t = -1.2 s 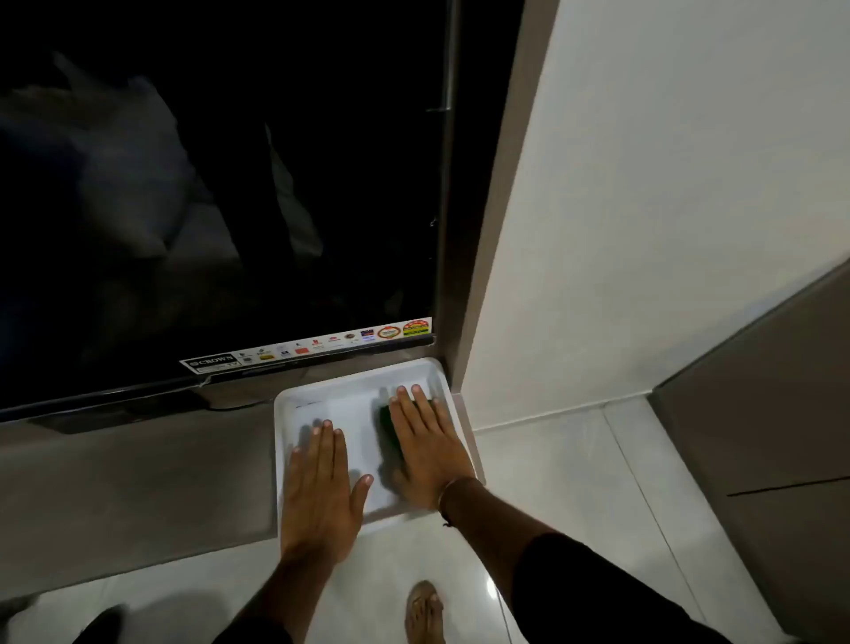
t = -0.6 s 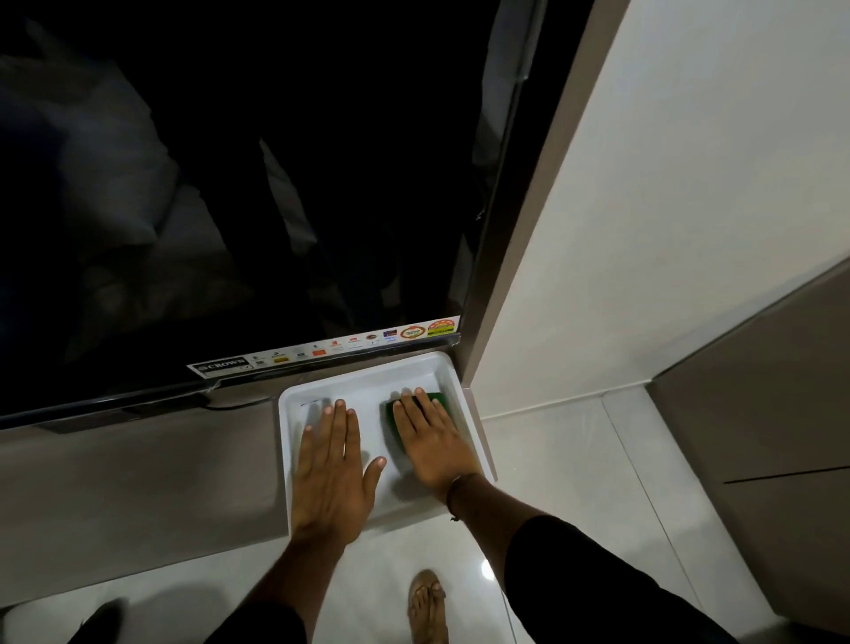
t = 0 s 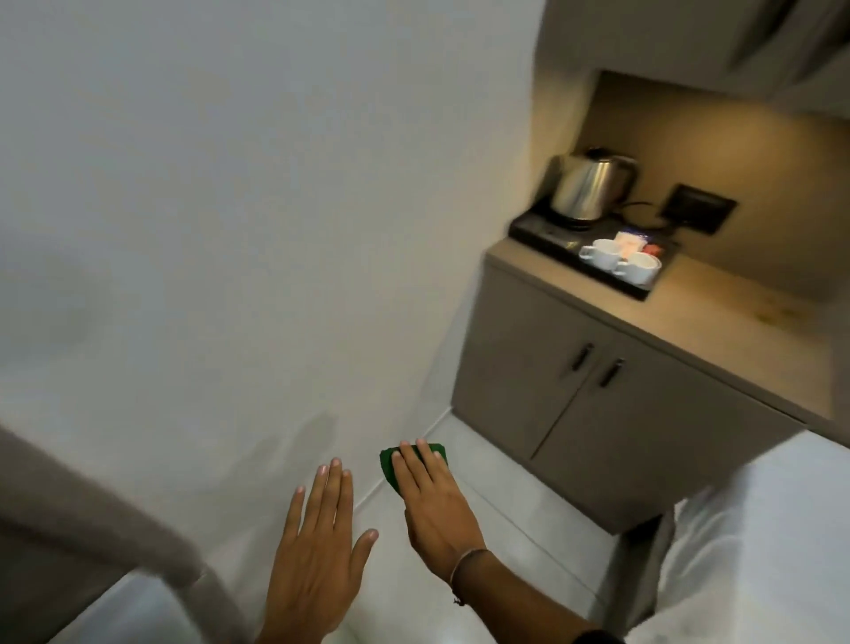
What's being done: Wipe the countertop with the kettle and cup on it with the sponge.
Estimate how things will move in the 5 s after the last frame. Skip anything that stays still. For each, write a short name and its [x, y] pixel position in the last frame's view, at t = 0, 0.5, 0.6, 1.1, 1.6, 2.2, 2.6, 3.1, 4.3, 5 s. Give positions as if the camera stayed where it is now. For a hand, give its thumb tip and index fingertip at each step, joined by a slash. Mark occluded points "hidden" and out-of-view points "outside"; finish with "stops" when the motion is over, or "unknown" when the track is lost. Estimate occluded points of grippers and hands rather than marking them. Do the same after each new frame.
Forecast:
green sponge: [412, 465] [701, 361] [746, 342] [760, 340] [756, 316] [797, 315] [791, 303] [759, 291] [727, 277] [724, 315]
left hand: [377, 531]/[346, 486] [641, 369]/[621, 334] [669, 349]/[650, 316] [694, 320]/[683, 295] [691, 318]/[682, 296] [688, 319]/[680, 296] [689, 319]/[682, 298] [696, 326]/[688, 305] stops
right hand: [414, 499]/[401, 448] [716, 383]/[709, 339] [742, 364]/[743, 325] [743, 342]/[753, 324] [747, 323]/[749, 304] [791, 320]/[793, 303] [785, 307]/[787, 293] [755, 302]/[752, 284] [715, 285]/[714, 268] [716, 325]/[714, 302]

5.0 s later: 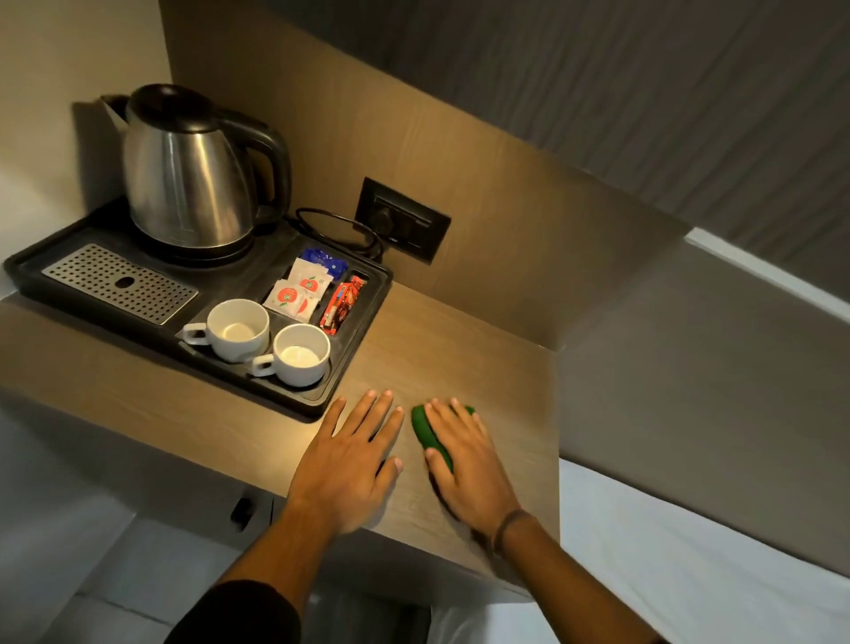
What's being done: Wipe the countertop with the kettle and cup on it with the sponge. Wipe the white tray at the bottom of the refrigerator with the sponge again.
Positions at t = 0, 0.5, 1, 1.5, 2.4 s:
green sponge: [440, 428] [489, 400] [440, 484] outside hidden
left hand: [399, 454]/[398, 404] [397, 456]/[397, 406] [338, 546]/[315, 474] outside unknown
right hand: [429, 447]/[427, 403] [476, 423]/[485, 383] [431, 527]/[431, 467] outside unknown

